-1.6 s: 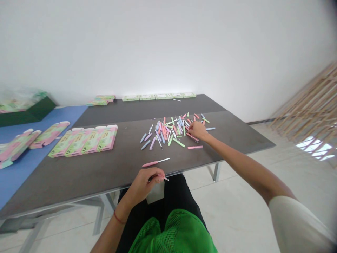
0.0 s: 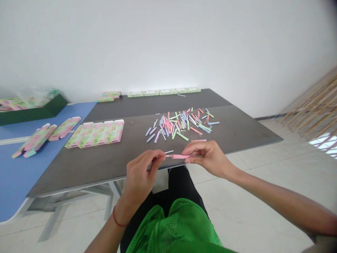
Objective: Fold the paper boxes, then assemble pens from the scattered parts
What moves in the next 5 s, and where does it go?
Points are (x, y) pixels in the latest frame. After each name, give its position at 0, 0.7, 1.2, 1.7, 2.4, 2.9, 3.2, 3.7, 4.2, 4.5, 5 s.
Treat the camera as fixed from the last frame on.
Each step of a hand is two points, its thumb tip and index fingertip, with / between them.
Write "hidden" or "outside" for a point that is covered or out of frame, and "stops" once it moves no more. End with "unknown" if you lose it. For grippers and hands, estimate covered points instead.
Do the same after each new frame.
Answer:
pink tapered pen front barrel: (155, 155) (155, 155) (157, 154) (160, 147) (158, 147) (162, 153) (163, 151) (156, 147) (155, 162) (156, 164) (157, 159)
white pen refill: (169, 152) (169, 152) (167, 152) (168, 146) (170, 150) (169, 152) (172, 149) (163, 145) (156, 167) (158, 169) (164, 155)
pink pen rear barrel: (181, 157) (176, 159) (181, 152) (178, 151) (176, 149) (173, 150) (178, 144) (180, 142) (176, 148) (181, 151) (177, 161)
left hand: (163, 158)/(164, 159) (172, 163)/(175, 152) (160, 155)/(160, 149) (158, 149)/(160, 148) (157, 148)/(158, 149) (163, 154)/(165, 151) (166, 151)/(164, 152) (157, 148)/(158, 149) (156, 162)/(157, 161) (157, 164)/(158, 163) (158, 164)/(160, 159)
right hand: (184, 162)/(183, 156) (179, 166)/(177, 159) (180, 153)/(178, 150) (177, 153)/(174, 149) (176, 151)/(175, 149) (173, 151)/(172, 150) (178, 146)/(176, 145) (180, 143)/(180, 145) (182, 145)/(173, 158) (170, 174)/(167, 159) (170, 155)/(165, 154)

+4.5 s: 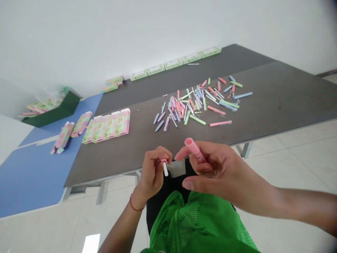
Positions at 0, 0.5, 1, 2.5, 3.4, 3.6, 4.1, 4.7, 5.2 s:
pink tapered pen front barrel: (164, 162) (165, 154) (163, 144) (161, 146) (163, 147) (162, 148) (159, 149) (147, 154) (144, 165)
white pen refill: (165, 169) (173, 152) (176, 136) (181, 132) (174, 142) (172, 144) (173, 142) (172, 146) (171, 142)
pink pen rear barrel: (194, 149) (190, 163) (207, 123) (210, 116) (209, 140) (205, 146) (195, 133) (183, 136) (178, 137)
left hand: (166, 162)/(166, 159) (168, 159)/(169, 153) (165, 146)/(168, 147) (163, 148)/(167, 146) (167, 149)/(169, 148) (166, 149)/(169, 148) (169, 149)/(165, 145) (172, 150)/(168, 147) (171, 154)/(173, 153)
right hand: (180, 185)/(175, 161) (180, 154)/(172, 154) (187, 127)/(187, 131) (193, 120)/(202, 128) (186, 136)/(186, 138) (183, 142)/(181, 142) (178, 139)/(177, 138) (176, 144)/(185, 149) (174, 152)/(184, 150)

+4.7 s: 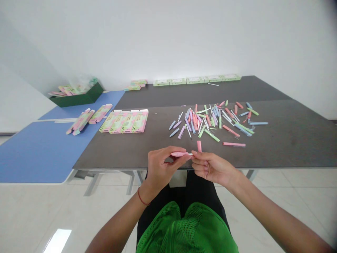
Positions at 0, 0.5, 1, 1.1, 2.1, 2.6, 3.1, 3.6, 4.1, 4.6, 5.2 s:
pink tapered pen front barrel: (179, 154) (182, 162) (168, 146) (169, 146) (167, 142) (166, 141) (158, 139) stops
white pen refill: (190, 154) (183, 150) (178, 147) (181, 145) (201, 136) (203, 136) (203, 135) (195, 146) (193, 145) (185, 143) (169, 151)
pink pen rear barrel: (200, 147) (189, 148) (198, 140) (201, 139) (218, 134) (220, 134) (222, 133) (206, 148) (210, 148) (207, 149) (207, 149)
left hand: (190, 157)/(187, 154) (189, 161)/(191, 160) (181, 148)/(180, 147) (181, 148)/(179, 146) (167, 142)/(170, 144) (164, 144)/(166, 141) (181, 141)/(180, 142) (173, 143)/(173, 147) (183, 146)/(182, 149) (176, 147)/(174, 150) (172, 147)/(171, 146)
right hand: (192, 153)/(199, 160) (188, 160)/(197, 161) (192, 144)/(194, 150) (194, 143)/(196, 149) (206, 137)/(205, 144) (207, 137)/(206, 143) (210, 136)/(208, 142) (202, 150)/(199, 146) (215, 148)/(209, 144) (221, 148)/(217, 144) (213, 143)/(208, 137)

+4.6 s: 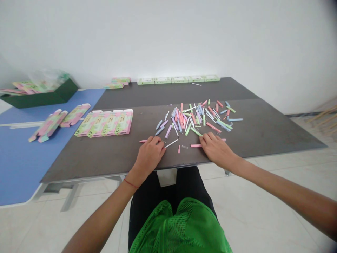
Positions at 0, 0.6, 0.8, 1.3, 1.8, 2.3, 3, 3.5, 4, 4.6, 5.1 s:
pink tapered pen front barrel: (144, 141) (144, 141) (144, 141) (144, 141) (144, 141) (144, 141) (144, 141) (147, 141) (149, 141) (155, 152) (161, 157)
white pen refill: (172, 143) (155, 153) (155, 153) (155, 153) (168, 148) (157, 154) (157, 156) (163, 154) (173, 147) (169, 158) hidden
small metal spring: (168, 141) (168, 141) hidden hidden hidden (163, 149) (163, 150) (163, 150) (169, 142) (165, 151) hidden
left hand: (164, 147)/(162, 150) (160, 148)/(159, 146) (163, 141)/(166, 141) (160, 139)/(161, 139) (153, 147)/(155, 147) (156, 153)/(157, 151) (161, 156)/(162, 153) (158, 157)/(157, 135) (147, 142)/(148, 142) (150, 156)/(155, 153) (155, 160)/(160, 157)
right hand: (206, 144)/(203, 141) (198, 140)/(194, 135) (173, 146)/(171, 145) (165, 151)/(166, 151) (173, 146)/(173, 149) (172, 154)/(167, 153) (171, 153)/(166, 155) (170, 154)/(170, 154) (177, 147)/(177, 148) (173, 155)/(172, 156) (167, 159)/(168, 157)

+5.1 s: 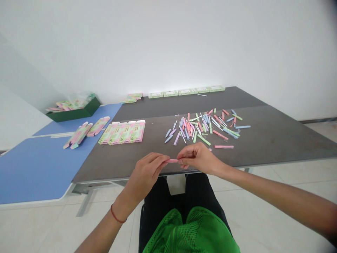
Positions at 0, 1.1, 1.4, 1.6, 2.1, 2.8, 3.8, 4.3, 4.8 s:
pink tapered pen front barrel: (172, 161) (172, 162) (169, 159) (163, 160) (159, 159) (153, 159) stops
white pen refill: hidden (181, 160) (180, 157) (173, 159) (170, 156) hidden hidden hidden hidden
left hand: (167, 163)/(171, 161) (170, 164)/(173, 161) (168, 162)/(169, 162) (164, 162)/(164, 161) (159, 160)/(161, 155) (185, 156)/(184, 159) (180, 158)/(183, 155) (179, 159)/(182, 156) (178, 160)/(181, 158)
right hand: (177, 163)/(178, 161) (171, 148)/(172, 156) (179, 138)/(176, 150) (187, 134)/(187, 139) (202, 146)/(200, 144) (206, 153)/(207, 155) (189, 154)/(187, 157) (187, 155)/(185, 157) (187, 158)/(185, 160)

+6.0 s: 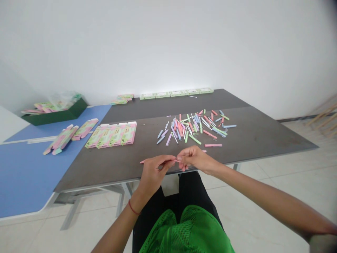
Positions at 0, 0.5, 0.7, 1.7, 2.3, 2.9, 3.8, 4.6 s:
pink tapered pen front barrel: (143, 162) (143, 162) (143, 162) (143, 162) (146, 158) (149, 155) (159, 159) (156, 167)
white pen refill: hidden hidden hidden hidden (161, 156) (162, 153) (168, 160) (168, 164)
pink pen rear barrel: hidden hidden hidden (187, 158) (184, 156) (183, 157) (180, 161) (180, 160)
left hand: (174, 162)/(176, 161) (175, 161)/(175, 163) (170, 159)/(170, 160) (177, 161)/(178, 158) (156, 158)/(158, 151) (144, 158)/(148, 157) (153, 162)/(158, 159) (164, 169)/(165, 165)
right hand: (176, 159)/(178, 163) (177, 153)/(177, 153) (190, 151)/(191, 151) (182, 162)/(180, 160) (183, 155)/(180, 152) (182, 158)/(178, 154) (178, 162)/(174, 160) (177, 165)/(175, 159)

